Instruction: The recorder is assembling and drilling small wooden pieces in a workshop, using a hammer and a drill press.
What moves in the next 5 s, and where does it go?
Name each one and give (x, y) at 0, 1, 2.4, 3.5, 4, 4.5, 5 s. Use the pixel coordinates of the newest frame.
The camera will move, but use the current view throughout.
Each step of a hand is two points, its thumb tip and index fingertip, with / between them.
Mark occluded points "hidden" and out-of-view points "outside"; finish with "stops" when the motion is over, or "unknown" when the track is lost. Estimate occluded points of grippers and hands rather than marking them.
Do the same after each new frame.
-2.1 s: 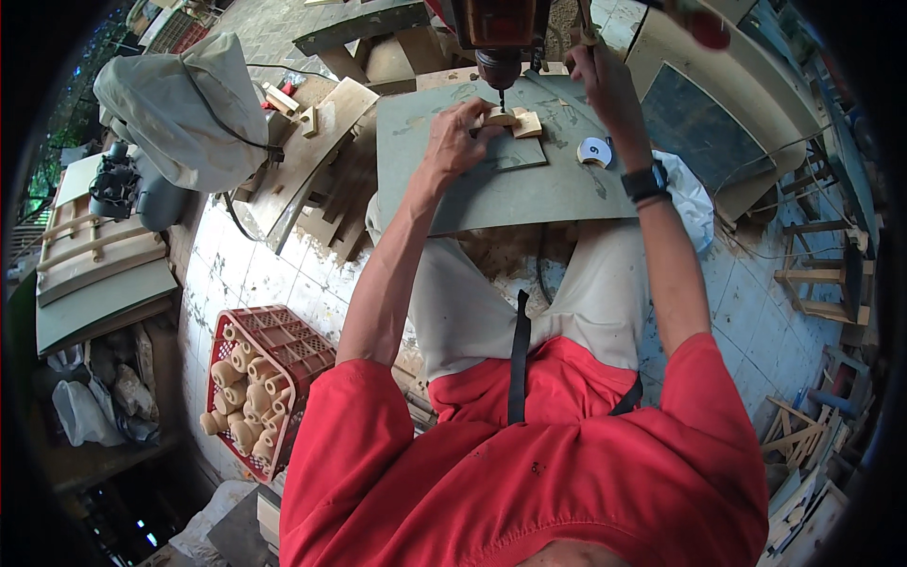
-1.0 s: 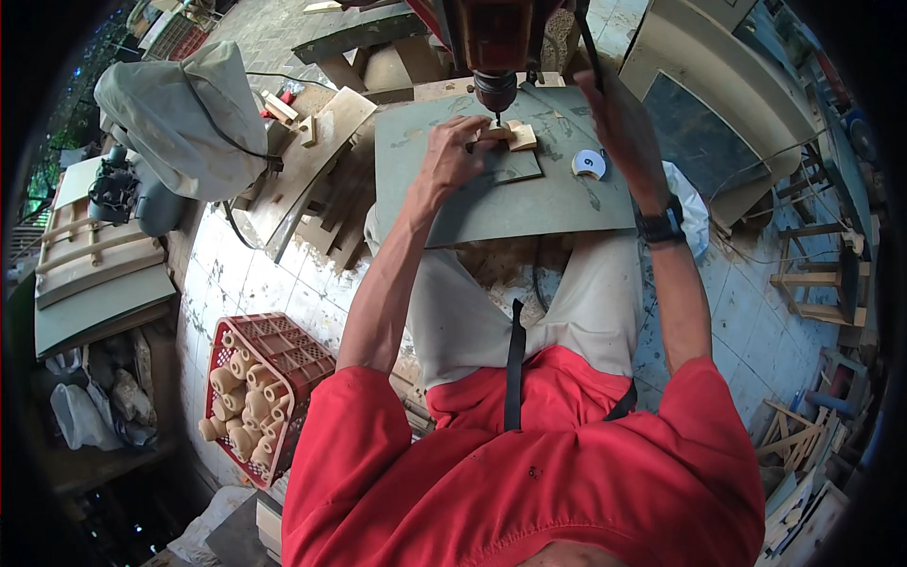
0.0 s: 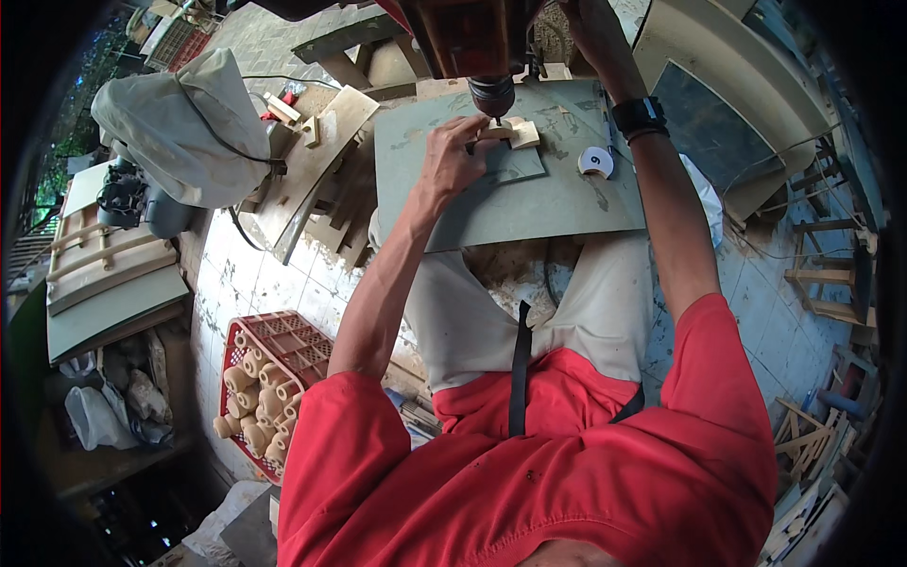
plain crescent-shaped wooden piece: (496, 133) (490, 133) (498, 134) (476, 218) stops
crescent wooden piece with white number label: (595, 162) (595, 162) (595, 162) (541, 164) (498, 131) (524, 154) (499, 141)
drilling jig with wooden blocks on a grey base: (513, 150) (513, 150) (513, 150) (513, 150) (484, 157) (498, 167) (507, 163)
drill press feed handle with knobs: (570, 7) (587, 28) (604, 28) hidden outside outside hidden
left hand: (490, 138)/(489, 120) (499, 135)/(495, 123) (498, 141)/(501, 128) (480, 216)/(466, 203) (492, 148)/(470, 113) (481, 164)/(475, 133) (497, 157)/(487, 137)
right hand: outside (582, 77)/(590, 42) unknown

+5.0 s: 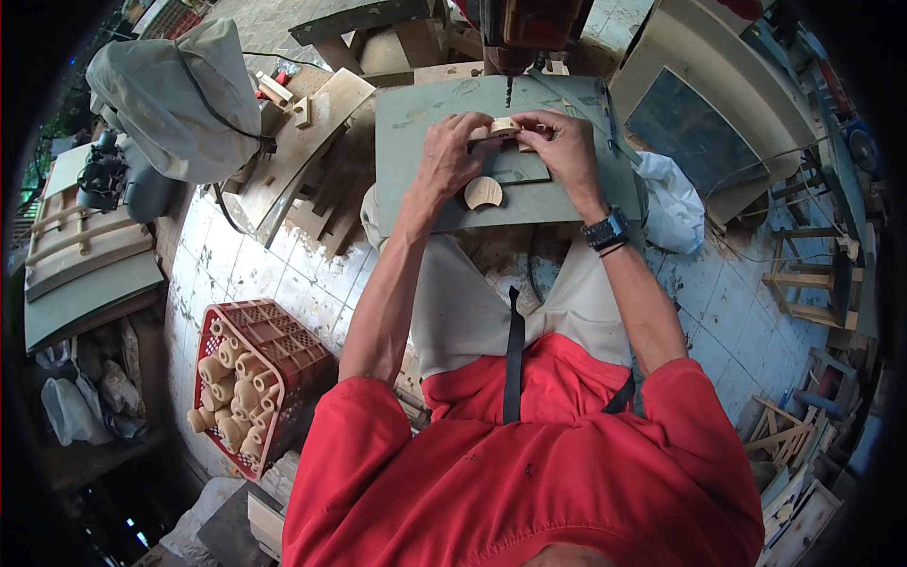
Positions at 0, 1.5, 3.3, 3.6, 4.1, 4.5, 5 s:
plain crescent-shaped wooden piece: (483, 191) (483, 191) (479, 212) (591, 162) stops
crescent wooden piece with white number label: (505, 128) (501, 120) (477, 137) (474, 137) (487, 138) (499, 133) (499, 131)
left hand: (499, 144)/(490, 124) (498, 128)/(493, 112) (479, 154)/(482, 133) (478, 156)/(476, 134) (491, 148)/(482, 135) (499, 143)/(489, 129) (503, 144)/(492, 127)

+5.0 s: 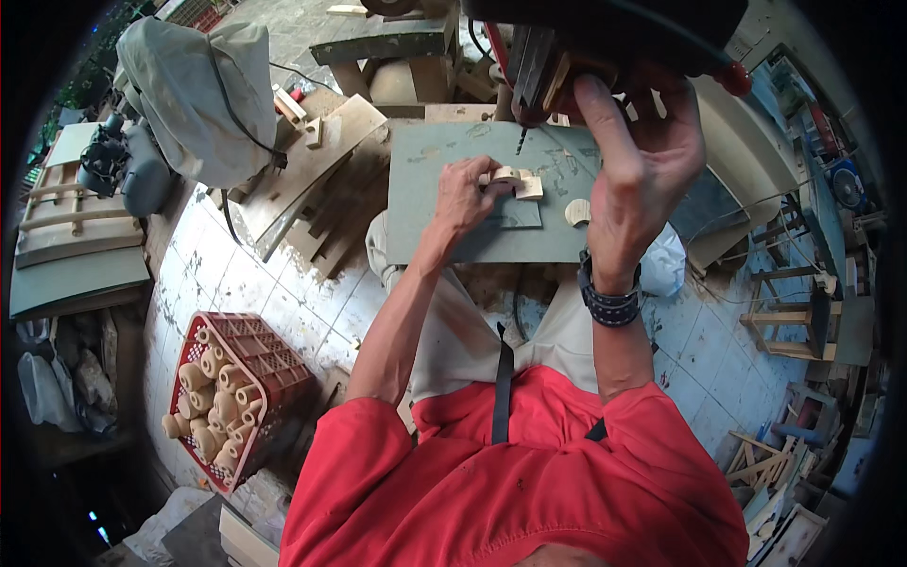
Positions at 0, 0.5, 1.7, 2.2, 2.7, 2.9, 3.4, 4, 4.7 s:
drill press feed handle with knobs: (723, 71) (723, 71) (641, 89) (639, 92) (638, 90) stops
right hand: (582, 88)/(625, 61) (802, 126)/(818, 107) (667, 134)/(668, 104) (660, 141)/(663, 104) (658, 141)/(663, 106) (654, 143)/(661, 106) (656, 141)/(662, 107) stops

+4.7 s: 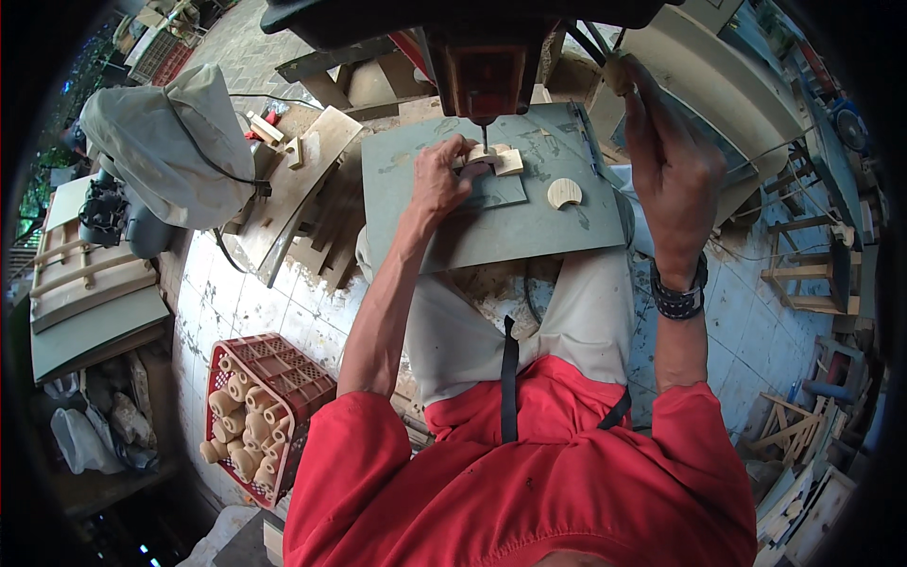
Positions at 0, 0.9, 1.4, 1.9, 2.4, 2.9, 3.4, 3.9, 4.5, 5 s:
drill press feed handle with knobs: (595, 45) (588, 49) (588, 51) (588, 50) (587, 57) (581, 59) (581, 60) (581, 63) (593, 90) (605, 56)
right hand: (628, 103)/(624, 61) (615, 119)/(622, 72) (614, 126)/(624, 79) (618, 117)/(624, 70) (607, 128)/(621, 80) (591, 134)/(612, 85) (589, 135)/(611, 83) (583, 134)/(609, 81) (592, 159)/(610, 109) unknown

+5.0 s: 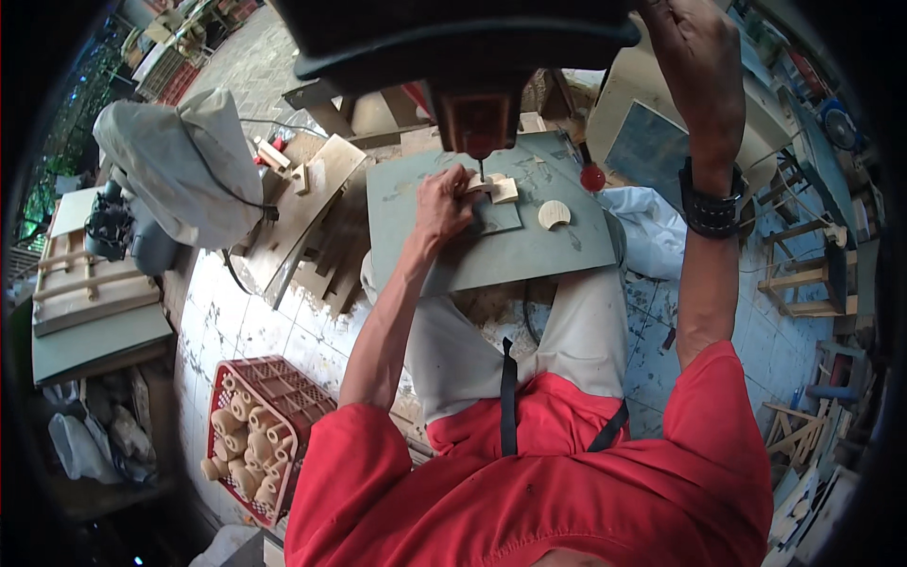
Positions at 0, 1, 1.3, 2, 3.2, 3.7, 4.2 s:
drill press feed handle with knobs: (572, 99) (542, 108) (543, 108) (538, 105) (571, 95) (556, 104) (562, 93)
right hand: outside (668, 52)/(678, 18) (659, 53)/(675, 17) (708, 92)/(746, 68) (618, 160)/(622, 140) (563, 154)/(566, 124) (545, 64)/(541, 57)

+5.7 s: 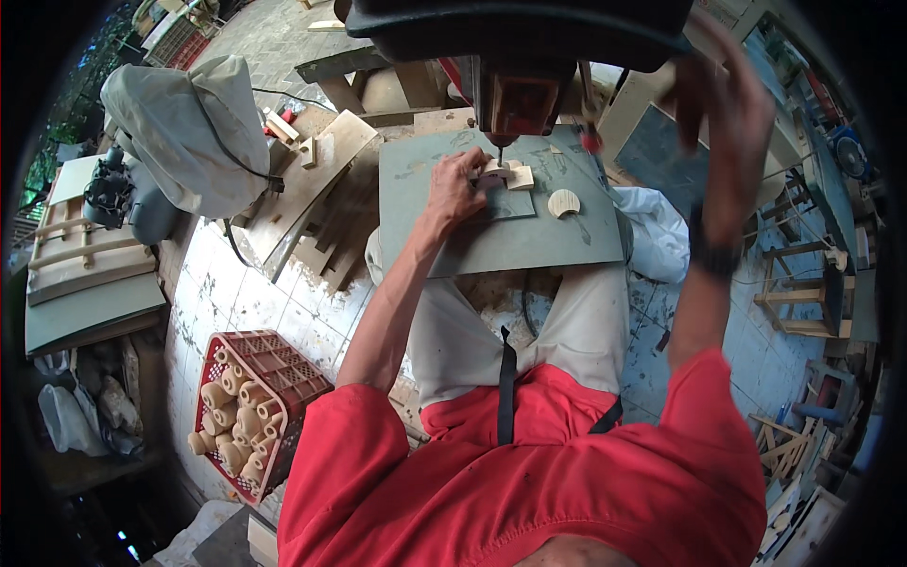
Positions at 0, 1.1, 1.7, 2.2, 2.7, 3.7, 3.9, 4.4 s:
crescent wooden piece with white number label: (496, 170) (473, 236) (516, 265) (515, 256) (552, 274) (606, 198) stops
drilling jig with wooden blocks on a grey base: (507, 193) (507, 193) (507, 193) (507, 193) (507, 193) (507, 193) (482, 198) (470, 238)
drill press feed handle with knobs: (588, 92) (680, 72) (680, 72) (680, 72) (680, 72) (680, 72) (680, 72) hidden
left hand: (492, 180)/(486, 163) (468, 246)/(455, 246) (498, 279)/(509, 245) (497, 268)/(516, 252) (541, 286)/(531, 261) (446, 192)/(410, 166) (460, 200)/(445, 165) (440, 242)/(429, 210)
right hand: (680, 87)/(664, 47) (658, 127)/(647, 116) (523, 297)/(531, 247) (519, 288)/(525, 239) (540, 300)/(553, 253) (596, 217)/(616, 198) stops

